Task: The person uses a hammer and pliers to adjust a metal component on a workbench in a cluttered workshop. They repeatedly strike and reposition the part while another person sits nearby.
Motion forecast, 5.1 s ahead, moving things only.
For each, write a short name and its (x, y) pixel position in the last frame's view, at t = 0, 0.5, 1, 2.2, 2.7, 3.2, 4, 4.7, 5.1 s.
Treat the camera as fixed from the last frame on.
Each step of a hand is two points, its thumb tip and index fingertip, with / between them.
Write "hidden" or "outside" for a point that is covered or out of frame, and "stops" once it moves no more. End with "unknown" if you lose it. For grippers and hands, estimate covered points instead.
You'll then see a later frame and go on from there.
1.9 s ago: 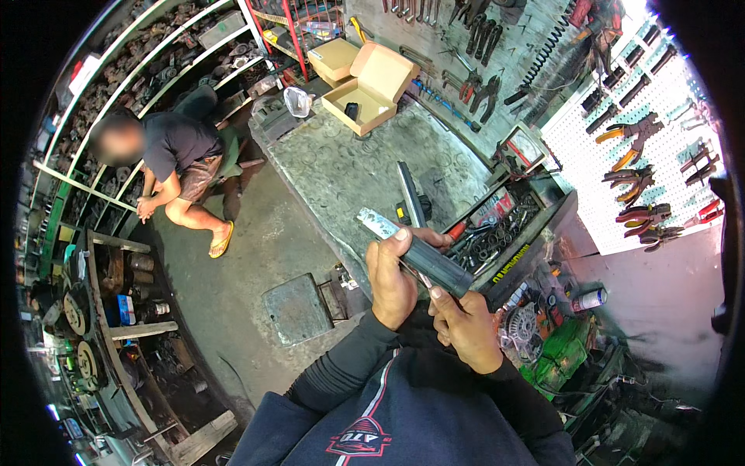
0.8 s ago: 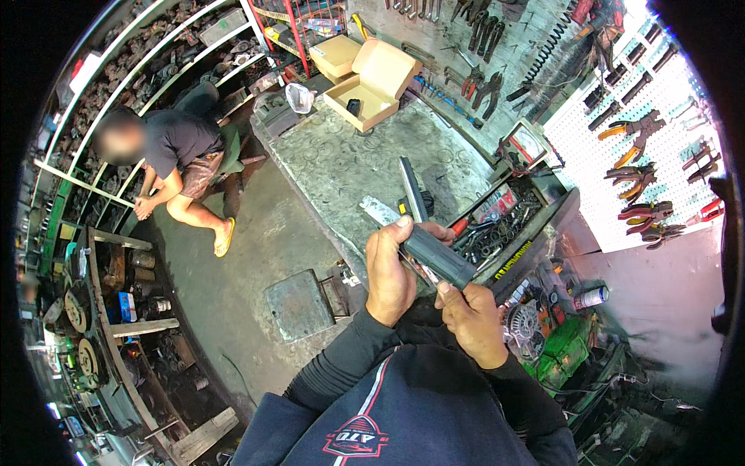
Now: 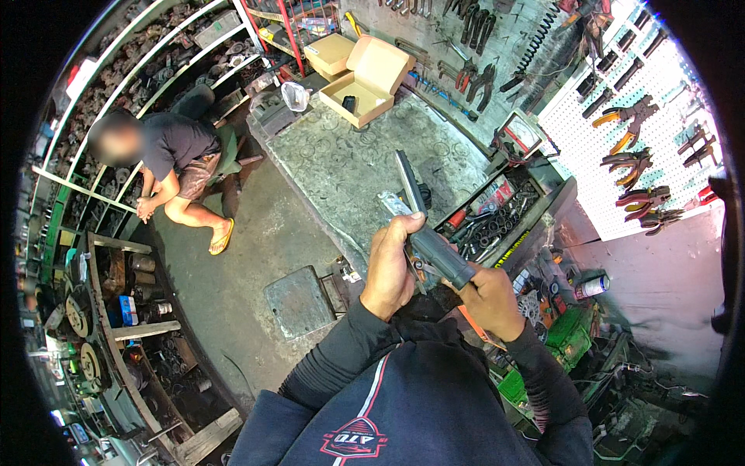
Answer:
metal clamp with black grip: (425, 241) (420, 245) (431, 249) (434, 248) (433, 247) (431, 246) (420, 245) (420, 259) (402, 252)
left hand: (411, 212)/(435, 234) (402, 221)/(439, 230) (421, 220)/(448, 244) (423, 220)/(436, 238) (421, 218)/(443, 236) (416, 217)/(438, 235) (401, 219)/(414, 227) (410, 228)/(429, 239) (380, 234)/(410, 226)
right hand: (450, 279)/(451, 273) (436, 291)/(432, 305) (454, 294)/(455, 293) (445, 293)/(449, 298) (452, 290)/(452, 301) (451, 289)/(450, 302) (435, 287)/(435, 307) (442, 298)/(445, 310) (441, 287)/(449, 298)

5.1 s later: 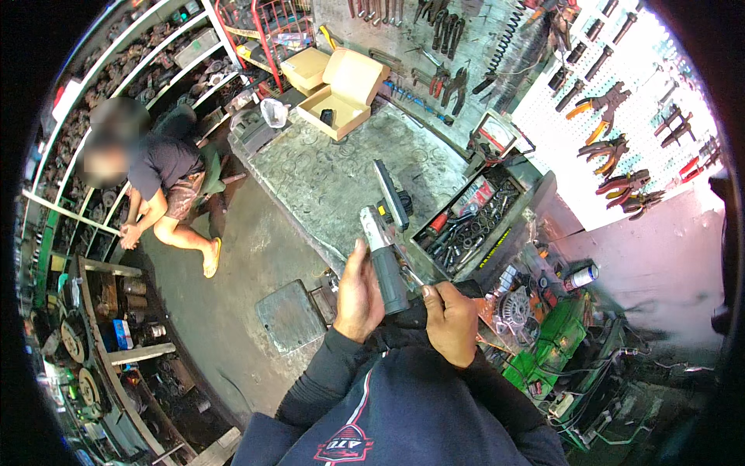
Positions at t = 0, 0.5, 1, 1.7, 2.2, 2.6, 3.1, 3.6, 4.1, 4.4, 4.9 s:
metal clamp with black grip: (383, 259) (365, 264) (369, 256) (395, 259) (408, 257) (409, 254) (407, 251) (412, 253) (412, 252) (407, 256) (395, 262)
small silver wrench: (413, 276) (409, 278) (422, 314) (444, 297) (439, 300) (424, 291) (424, 289) (425, 288) (422, 291) (420, 295) (418, 302)
left hand: (360, 242)/(389, 233) (390, 268)/(383, 237) (385, 266)/(384, 256) (397, 268)/(401, 260) (405, 268)/(400, 266) (408, 265)/(398, 264) (408, 259)/(399, 258) (409, 261)/(397, 259) (403, 264)/(394, 258) (397, 268)/(388, 263) (391, 270)/(385, 262)
right hand: (423, 289)/(433, 299) (415, 299)/(420, 288) (430, 321)/(431, 311) (455, 311)/(453, 295) (445, 303)/(443, 292) (428, 305)/(434, 302) (428, 298)/(434, 297) (428, 296)/(432, 294) (429, 297)/(434, 297) (422, 300)/(427, 296) (413, 304)/(420, 302)

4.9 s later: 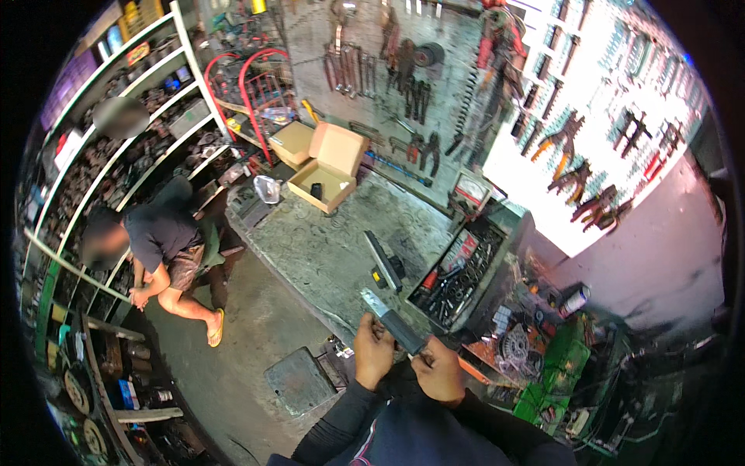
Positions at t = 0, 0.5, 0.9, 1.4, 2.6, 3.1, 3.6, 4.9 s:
metal clamp with black grip: (392, 322) (379, 330) (385, 334) (400, 338) (394, 351) (377, 336) (406, 333) (459, 327)
small silver wrench: (417, 354) (416, 360) (424, 357) (433, 351) hidden (434, 365) (465, 350) (515, 330)
left hand: (390, 329)/(384, 323) (378, 340)/(379, 331) (384, 341)/(383, 336) (397, 343)/(393, 339) (391, 356)/(398, 346) (389, 341)/(384, 337) (419, 341)/(412, 331) (472, 336)/(465, 331)
right hand: (413, 356)/(419, 354) (409, 364)/(419, 357) (419, 360)/(422, 354) (430, 355)/(431, 352) (419, 371)/(420, 364) (437, 375)/(437, 364) (469, 359)/(468, 345) (518, 349)/(506, 337)

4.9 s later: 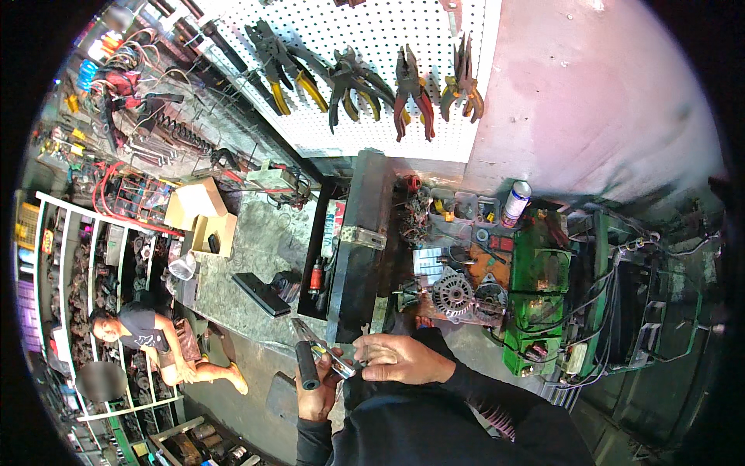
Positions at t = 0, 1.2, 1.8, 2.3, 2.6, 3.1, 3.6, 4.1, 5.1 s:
metal clamp with black grip: (306, 353) (267, 369) (291, 355) (278, 362) (281, 369) (278, 380) (270, 380) (271, 388) (272, 380)
small silver wrench: (364, 338) (309, 379) (335, 394) (315, 384) (320, 408) (310, 421) (306, 426) (302, 432) hidden
left hand: (322, 357)/(323, 348) (276, 367)/(277, 359) (300, 366)/(287, 348) (291, 368)/(280, 352) (299, 383)/(298, 365) (294, 392)/(299, 389) (291, 408)/(286, 396) (296, 413)/(282, 402) (292, 407)/(282, 393)
right hand: (369, 365)/(357, 350) (317, 390)/(318, 382) (320, 382)/(325, 374) (314, 386)/(313, 376) (284, 376)/(283, 355) (263, 379)/(268, 368) (252, 378)/(269, 372) (256, 378)/(273, 374) (315, 377)/(323, 373)

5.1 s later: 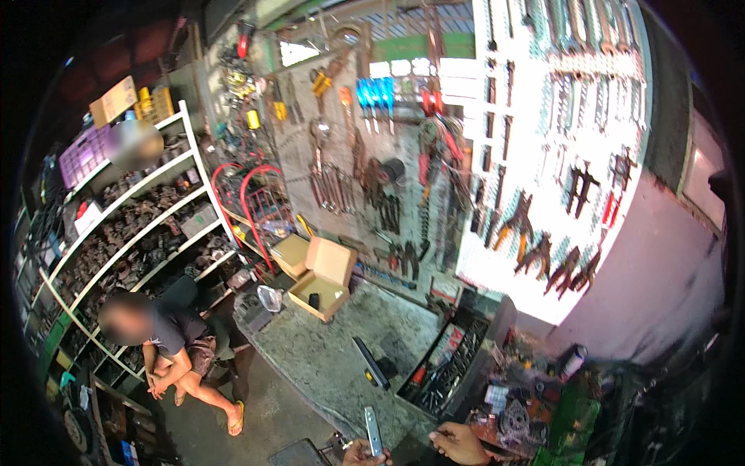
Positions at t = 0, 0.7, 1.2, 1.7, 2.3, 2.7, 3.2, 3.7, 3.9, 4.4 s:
metal clamp with black grip: (372, 431) hidden hidden hidden (279, 463) outside hidden hidden hidden hidden
blue-handled screwdriver: (390, 100) (390, 100) (384, 103) (394, 92) (290, 326) outside hidden hidden hidden hidden
left hand: (382, 460)/(373, 447) (352, 442)/(340, 433) (318, 460)/(305, 456) (338, 453)/(325, 448) (313, 465)/outside outside unknown
right hand: (429, 436)/(430, 438) (389, 102)/(391, 87) (391, 91)/(398, 77) (394, 84)/(400, 69) (289, 299)/(282, 278) outside unknown

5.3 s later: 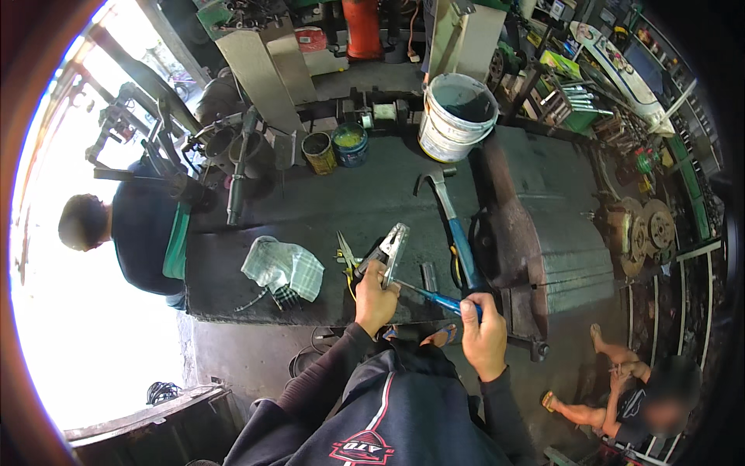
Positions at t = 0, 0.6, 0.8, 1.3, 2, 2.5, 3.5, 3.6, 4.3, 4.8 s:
metal clamp with black grip: (390, 250) (388, 225) (391, 231) stops
blue-handled screwdriver: (440, 299) (441, 271) (440, 268) (436, 258) (438, 244) (443, 240) (442, 240) (443, 241) (441, 240) (451, 240)
left hand: (395, 285)/(383, 275) (394, 257)/(383, 243) (392, 260)/(381, 247) (391, 260)/(379, 252) (396, 248)/(388, 245) (382, 240)/(389, 244) stops
right hand: (457, 308)/(467, 299) (463, 279)/(467, 268) (463, 270)/(467, 262) (463, 257)/(461, 247) (463, 241)/(464, 235) (470, 230)/(469, 223) (461, 229)/(463, 224) (462, 230)/(462, 227) (462, 231)/(463, 228) (473, 240)/(474, 234)

